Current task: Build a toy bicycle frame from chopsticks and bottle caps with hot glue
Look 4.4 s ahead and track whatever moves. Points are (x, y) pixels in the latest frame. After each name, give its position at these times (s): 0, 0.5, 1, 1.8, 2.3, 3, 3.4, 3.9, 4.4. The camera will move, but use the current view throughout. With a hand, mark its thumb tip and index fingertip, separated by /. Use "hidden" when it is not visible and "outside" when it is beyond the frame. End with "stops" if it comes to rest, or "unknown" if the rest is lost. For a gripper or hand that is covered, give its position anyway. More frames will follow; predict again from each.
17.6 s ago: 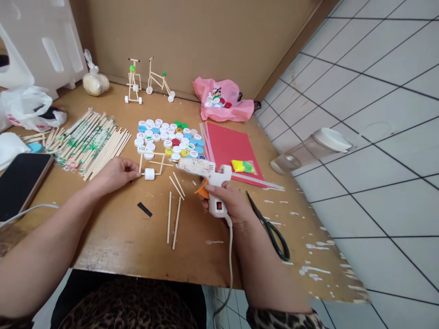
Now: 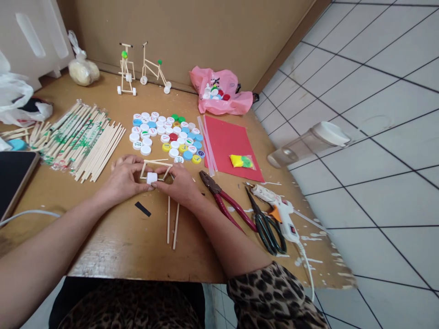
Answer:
right hand: (151, 182)/(152, 175) (157, 167)/(159, 165) (161, 161)/(161, 164) (162, 161)/(161, 166) (163, 161)/(160, 164) (163, 161)/(160, 164) (163, 161)/(160, 164) (166, 157)/(164, 159) (190, 146)/(182, 153)

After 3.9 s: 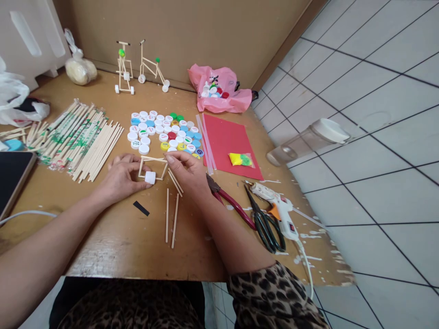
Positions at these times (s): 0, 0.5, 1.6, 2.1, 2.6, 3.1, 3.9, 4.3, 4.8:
tiny chopstick offcut: hidden (192, 179) (192, 179) (192, 179) (191, 178) (185, 174) (170, 175) (170, 175) (186, 178)
right hand: (164, 156)/(162, 158) (188, 144)/(180, 152) (187, 153)/(182, 157) (188, 166)/(183, 168) (199, 179)/(194, 181) (191, 175)/(187, 180) (174, 179)/(172, 181) (174, 178)/(171, 181) (192, 179)/(192, 186)

